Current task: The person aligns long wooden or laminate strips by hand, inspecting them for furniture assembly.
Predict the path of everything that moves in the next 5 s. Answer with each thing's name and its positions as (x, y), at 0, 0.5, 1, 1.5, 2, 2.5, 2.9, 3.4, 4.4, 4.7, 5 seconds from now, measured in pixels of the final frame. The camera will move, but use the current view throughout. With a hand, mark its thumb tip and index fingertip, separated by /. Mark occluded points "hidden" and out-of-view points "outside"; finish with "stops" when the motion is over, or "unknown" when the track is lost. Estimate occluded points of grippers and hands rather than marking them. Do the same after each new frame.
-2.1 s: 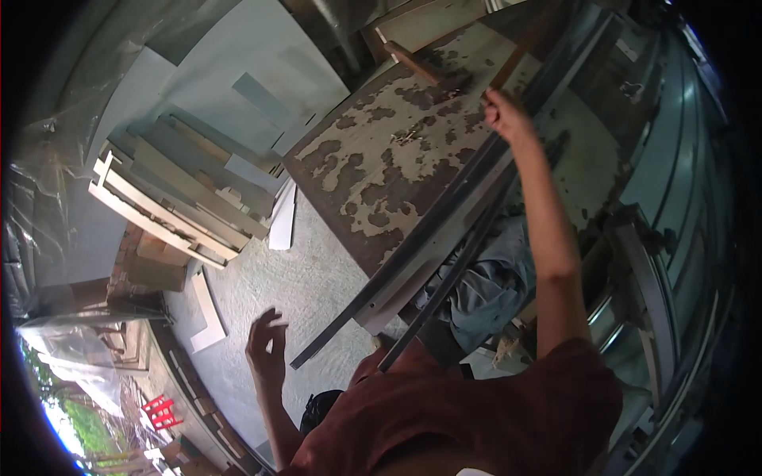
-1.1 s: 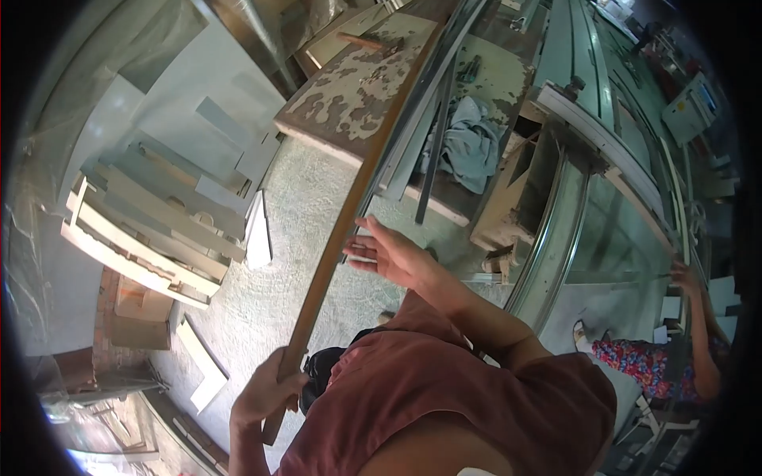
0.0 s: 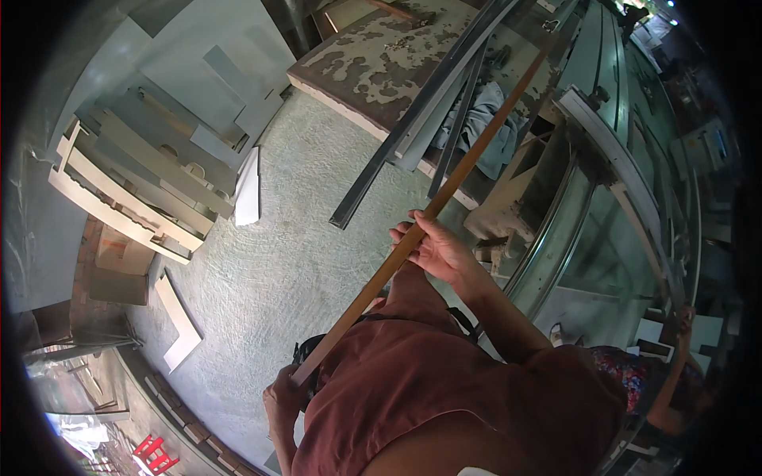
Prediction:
brown wood-grain strip: (438, 202) (482, 169) (497, 140) (512, 114) (530, 82) (544, 72) (548, 68) (549, 69) (560, 72) (561, 65) (562, 61)
left hand: (307, 381)/(295, 369) (339, 349)/(328, 330) (382, 292)/(377, 269) (427, 229)/(421, 204) (478, 165)/(469, 143) (515, 123)/(506, 111) (520, 130)/(503, 108) (524, 145)/(505, 124) (473, 105)/(466, 94) (454, 110)/(448, 98) (491, 93)/(480, 78)
right hand: (421, 215)/(411, 216) (473, 172)/(458, 178) (497, 158)/(494, 157) (500, 139)/(511, 125) (520, 119)/(528, 121) (518, 117)/(504, 120) (521, 114)/(507, 118) (519, 122)/(509, 128) (551, 103)/(543, 104) (552, 94)/(545, 95) (555, 88)/(546, 89)

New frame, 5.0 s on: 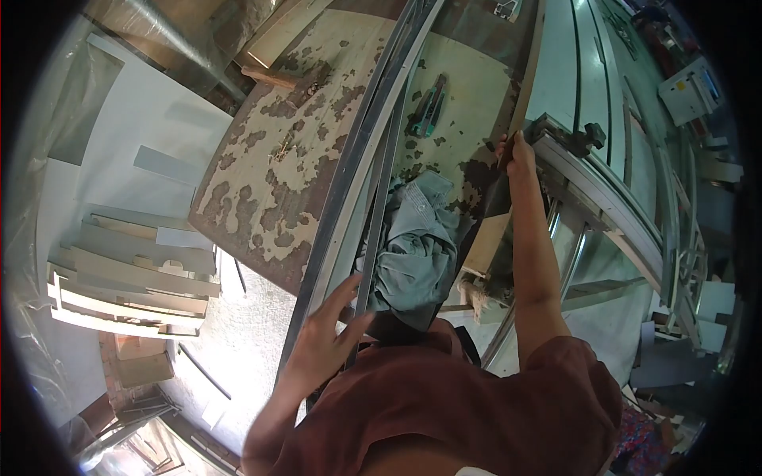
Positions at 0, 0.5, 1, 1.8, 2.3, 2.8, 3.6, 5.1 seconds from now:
brown wood-grain strip: (527, 83) (539, 67) (543, 45) (537, 32) (531, 0) (471, 107) outside (246, 242)
left hand: (370, 316)/(358, 276) (554, 138)/(520, 108) (562, 90)/(529, 76) (528, 60)/(508, 69) (463, 31)/(467, 64) (458, 168)/(457, 194) outside/(265, 461) (320, 280)/(301, 260)
right hand: (520, 131)/(508, 134) (526, 96)/(509, 97) (534, 69)/(520, 70) (537, 52)/(529, 55) (527, 15)/(527, 22) (378, 297)/(350, 281) (335, 397)/(318, 382) (411, 205)/(403, 191)

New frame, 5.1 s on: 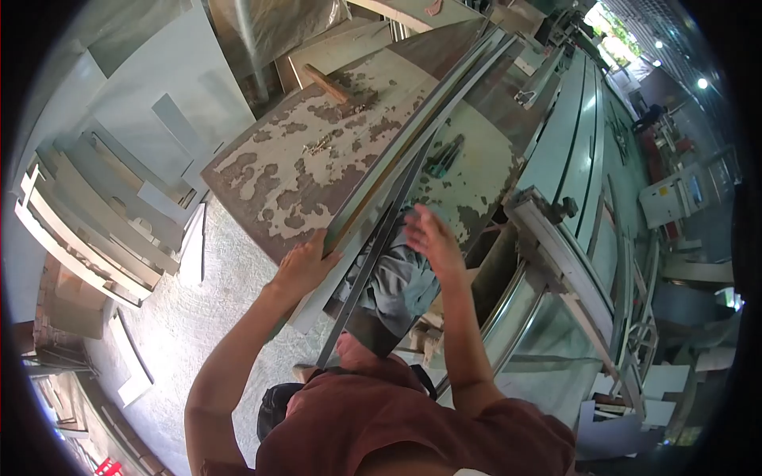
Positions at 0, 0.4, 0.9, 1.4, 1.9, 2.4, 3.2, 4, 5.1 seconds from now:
brown wood-grain strip: (399, 149) (417, 120) (370, 130) stops
long dark grey strip: (399, 161) (399, 161) (399, 161) (374, 181) (359, 159) (354, 160) (362, 222) (345, 301) (361, 201)
narrow grey strip: (394, 208) (394, 208) (394, 208) (392, 216) (326, 202) (328, 191) stops
left hand: (339, 253)/(323, 234) (372, 193)/(363, 168) (283, 274)/(272, 248) (306, 312)/(284, 278) (266, 280)/(258, 262) (267, 282)/(251, 262) (247, 401)/(237, 402) (208, 433)/(196, 438) (269, 300)/(246, 304)
right hand: (429, 215)/(419, 208) (425, 234)/(416, 227) (420, 249)/(419, 236) (391, 232)/(408, 221) (347, 187)/(344, 192) (387, 195)/(381, 189) (388, 189)/(369, 194) (312, 326)/(300, 329) (404, 221)/(378, 226)

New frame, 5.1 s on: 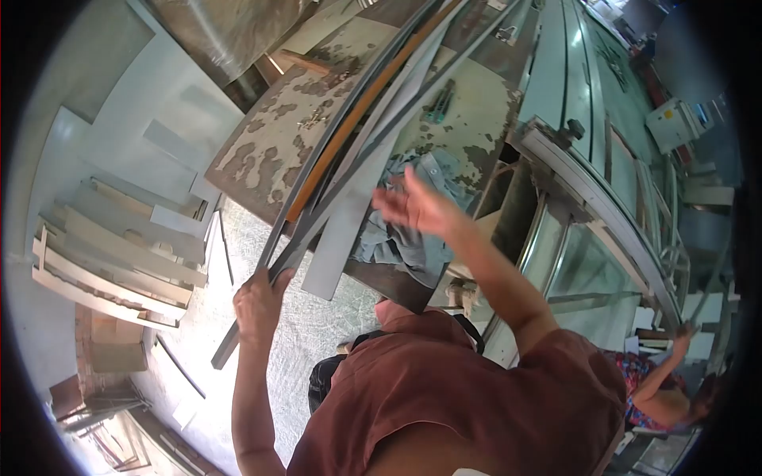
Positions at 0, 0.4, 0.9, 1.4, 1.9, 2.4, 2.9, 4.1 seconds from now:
long dark grey strip: (363, 157) (418, 133) (447, 141) (454, 124) (475, 97) (499, 69) (505, 52) (505, 30)
left hand: (291, 272)/(269, 283) (365, 221)/(335, 234) (332, 271)/(334, 275) (375, 263)/(377, 279) (409, 208)/(407, 223) (459, 142)/(450, 152) (486, 102)/(465, 105) (510, 61)/(494, 62)
right hand: (410, 165)/(386, 178) (384, 179)/(359, 191) (439, 154)/(420, 164) (458, 152)/(460, 144) (425, 208)/(412, 188) (462, 146)/(457, 130) (477, 106)/(473, 93) (502, 45)/(498, 37)

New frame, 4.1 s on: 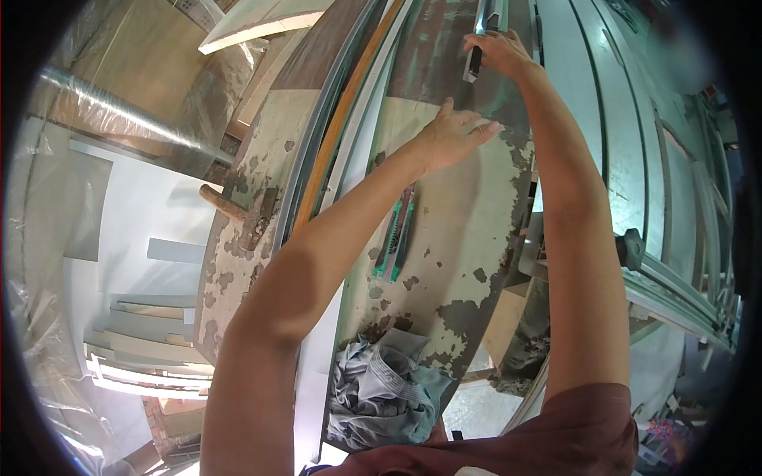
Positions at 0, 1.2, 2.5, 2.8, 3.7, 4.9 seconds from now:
long dark grey strip: (480, 30) (375, 170) outside (298, 471) (274, 451) (284, 400)
long dark grey strip: (319, 125) (319, 125) (319, 125) (319, 125) (319, 125) (272, 295)
left hand: (497, 128)/(472, 117) (200, 406)/(243, 372) outside outside outside (255, 435)/(252, 435)
right hand: (484, 60)/(471, 47) (326, 367)/(306, 367) outside/(280, 469) outside (280, 431)/(282, 422) (317, 440)/(315, 418)

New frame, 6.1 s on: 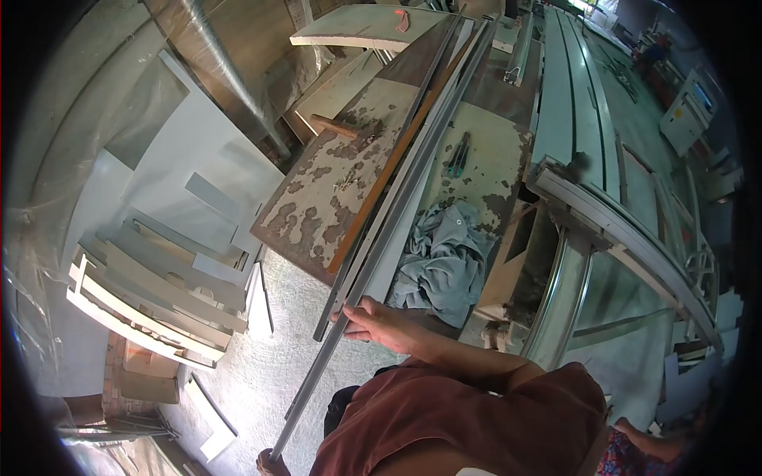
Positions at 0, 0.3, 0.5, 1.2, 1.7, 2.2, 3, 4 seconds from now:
long dark grey strip: (393, 220) (418, 218) (425, 218) (427, 212) (414, 213) (461, 169) (487, 148) (500, 120)
left hand: (276, 452)/(272, 451) (275, 438)/(272, 438) (282, 428)/(279, 430) (283, 428)/(281, 426) (308, 384)/(297, 381) (414, 291)/(391, 255) (442, 269)/(439, 267) (483, 209)/(467, 193)
right hand: (351, 304)/(343, 308) (373, 292)/(367, 299) (393, 273)/(381, 280) (399, 254)/(393, 267) (408, 252)/(422, 224) (434, 258)/(422, 255) (474, 200)/(456, 202) (488, 179)/(469, 180)

